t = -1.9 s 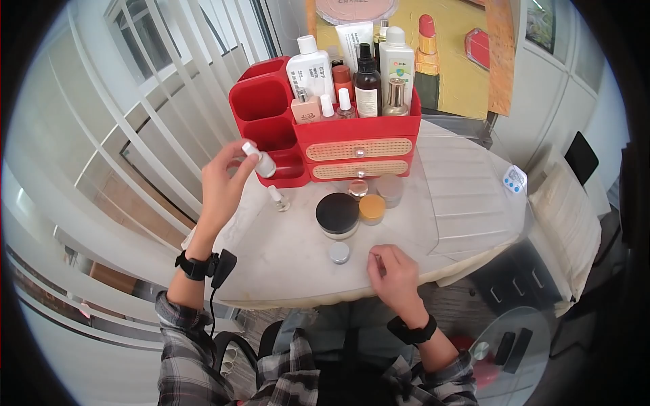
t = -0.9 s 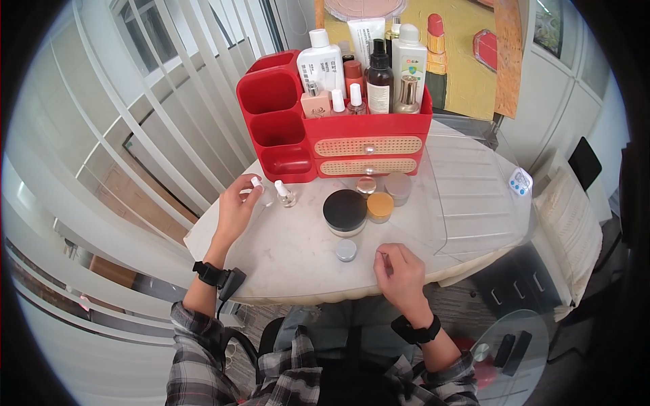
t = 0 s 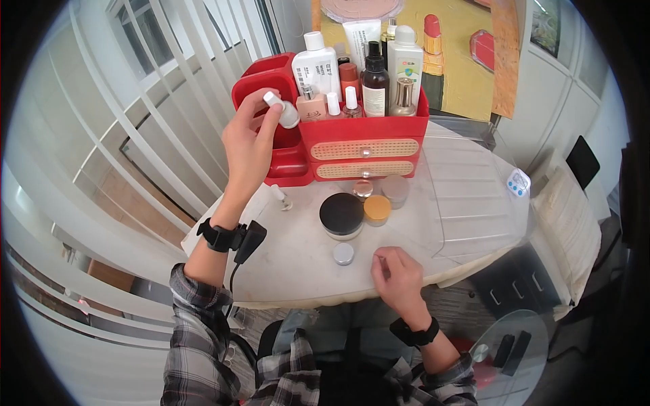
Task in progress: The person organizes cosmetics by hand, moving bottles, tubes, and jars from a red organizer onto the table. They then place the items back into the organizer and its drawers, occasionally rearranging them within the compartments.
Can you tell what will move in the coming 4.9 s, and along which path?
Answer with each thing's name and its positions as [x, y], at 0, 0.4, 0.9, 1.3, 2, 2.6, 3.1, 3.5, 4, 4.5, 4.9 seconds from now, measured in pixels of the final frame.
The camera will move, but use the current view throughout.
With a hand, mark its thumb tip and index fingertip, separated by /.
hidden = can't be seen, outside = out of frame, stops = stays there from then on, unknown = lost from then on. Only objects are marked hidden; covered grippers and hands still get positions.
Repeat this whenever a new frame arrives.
frosted bottle with white cap: [284, 112] [305, 102] [321, 74] [334, 76] [339, 85] [320, 62] [239, 151] [231, 55] [265, 63] [245, 65] [269, 164]
left hand: [277, 107]/[273, 92] [298, 95]/[293, 80] [315, 67]/[308, 53] [331, 69]/[323, 59] [340, 79]/[330, 71] [316, 62]/[302, 51] [235, 142]/[227, 132] [228, 50]/[219, 43] [266, 65]/[260, 62] [240, 63]/[230, 54] [265, 160]/[262, 151]

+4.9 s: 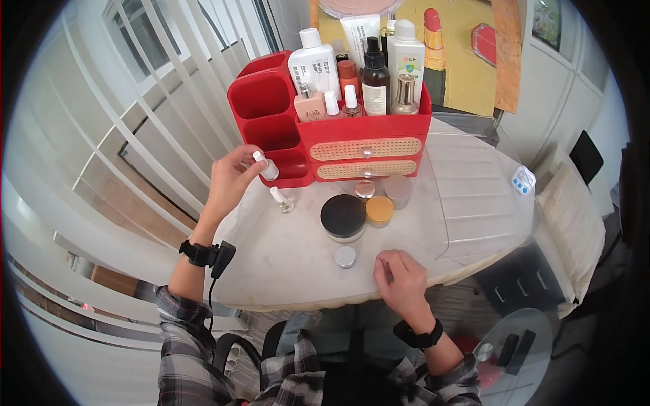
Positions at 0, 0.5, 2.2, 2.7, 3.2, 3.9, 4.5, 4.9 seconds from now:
frosted bottle with white cap: [267, 167] [276, 170] [292, 171] stops
clear nail polish bottle with white cap: [282, 202] [282, 202] [283, 202] [268, 171] [277, 167] [279, 168] [281, 136] [287, 142]
left hand: [263, 162]/[260, 153] [268, 169]/[267, 162] [277, 199]/[276, 189] [258, 174]/[255, 169] [264, 174]/[262, 168] [265, 180]/[266, 167] [263, 142]/[268, 133] [278, 141]/[284, 136]

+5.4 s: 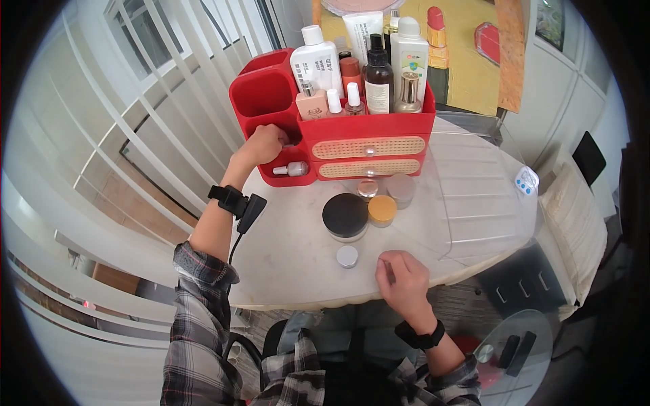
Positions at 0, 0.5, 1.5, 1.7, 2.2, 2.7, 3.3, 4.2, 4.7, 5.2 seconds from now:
small silver-lidded jar: [347, 257] [347, 257] [347, 257] [347, 257] [345, 262] [389, 261] [385, 250] stops
large powder jar with black lid: [345, 216] [345, 216] [345, 216] [345, 216] [345, 216] [345, 216] [351, 216] [379, 227] [427, 240] [436, 224]
red drawer with woven front: [369, 147] [369, 147] [369, 147] [369, 147] [369, 147] [369, 147] [369, 147] [369, 147] [371, 148] [376, 175]
left hand: [276, 142]/[286, 141] [295, 137]/[289, 144] [350, 270]/[351, 250] [350, 266]/[347, 239] [348, 275]/[350, 250] [381, 277]/[392, 245] [358, 238]/[355, 185] [387, 252]/[378, 190] [378, 167]/[376, 145] [375, 188]/[380, 174]
right hand: [381, 264]/[384, 261] [384, 264]/[386, 260] [382, 264]/[385, 261] [381, 264]/[384, 261] [380, 265]/[383, 261] [379, 267]/[389, 243] [385, 246]/[390, 238] [362, 263]/[394, 216] [399, 259]/[447, 216] [406, 248]/[454, 200]

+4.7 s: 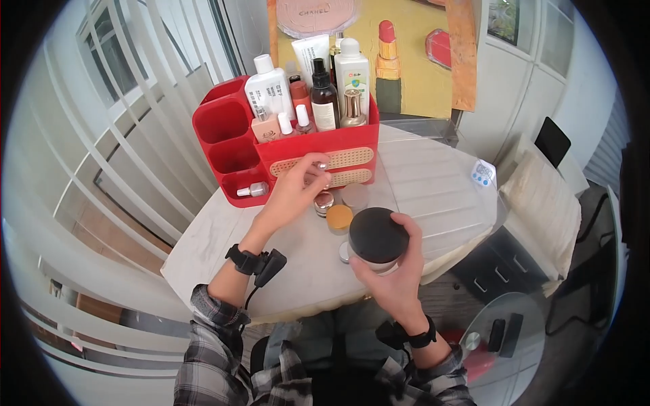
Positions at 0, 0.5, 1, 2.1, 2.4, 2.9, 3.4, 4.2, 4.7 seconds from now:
small silver-lidded jar: [346, 253] [346, 253] [346, 253] [346, 253] [346, 253] [346, 253] [340, 250] [315, 170] [304, 157]
large powder jar with black lid: [378, 239] [382, 222] [313, 163] [285, 174] [283, 175] [282, 167] stops
red drawer with woven front: [322, 162] [325, 186] [314, 199] [307, 202] [311, 200] [312, 195] stops
left hand: [327, 179]/[325, 160] [325, 198]/[330, 185] [285, 209]/[280, 194] [283, 210]/[258, 181] [282, 209]/[259, 179] [283, 203]/[258, 174] [284, 201]/[265, 176] stops
right hand: [353, 259]/[393, 214] [357, 247]/[396, 198] [291, 175]/[329, 143] [272, 184]/[305, 163] [277, 190]/[300, 173] [287, 176]/[296, 170] [331, 258]/[337, 241] [313, 169]/[313, 164] [297, 190]/[307, 185]

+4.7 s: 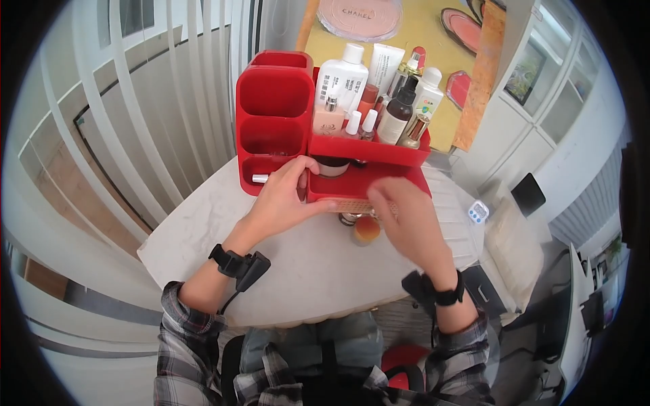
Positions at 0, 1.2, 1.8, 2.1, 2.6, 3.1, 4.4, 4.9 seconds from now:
jar with orange lid: [367, 229] [380, 229] [386, 178] [387, 175] [385, 168] stops
small jar with shiny rose-gold lid: [348, 218] [348, 218] [348, 218] [348, 218] [348, 218] [341, 218] [362, 178] [366, 168]
right hand: [370, 199]/[373, 195] [366, 240]/[383, 213] [382, 187]/[393, 183] [390, 184]/[396, 187] [330, 249]/[338, 232] [332, 226]/[344, 207] [373, 182]/[382, 178] [384, 206]/[386, 199]

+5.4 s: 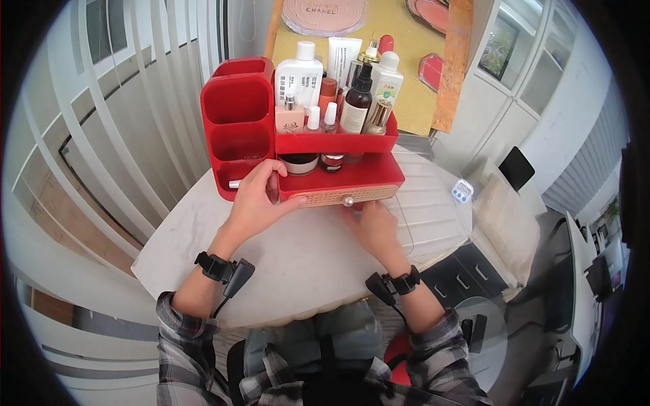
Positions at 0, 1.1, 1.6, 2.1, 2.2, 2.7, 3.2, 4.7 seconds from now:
frosted translucent jar: [359, 208] [323, 169] [317, 173] [324, 165] [324, 165] [324, 165] [324, 165] hidden
red drawer with woven front: [344, 196] [339, 195] [341, 196] [340, 194] [340, 193] [342, 189] [338, 175] [337, 164]
left hand: [302, 201]/[281, 176] [305, 202]/[283, 170] [304, 201]/[282, 168] [304, 199]/[277, 156] [303, 197]/[277, 156] [297, 189]/[268, 147] [295, 173]/[271, 126] [242, 184]/[241, 175]
right hand: [344, 214]/[364, 199] [313, 182]/[327, 158] [321, 190]/[331, 173] [329, 188]/[335, 169] [331, 188]/[338, 168] [345, 220]/[347, 214] [340, 186]/[340, 186] [348, 167]/[340, 189]

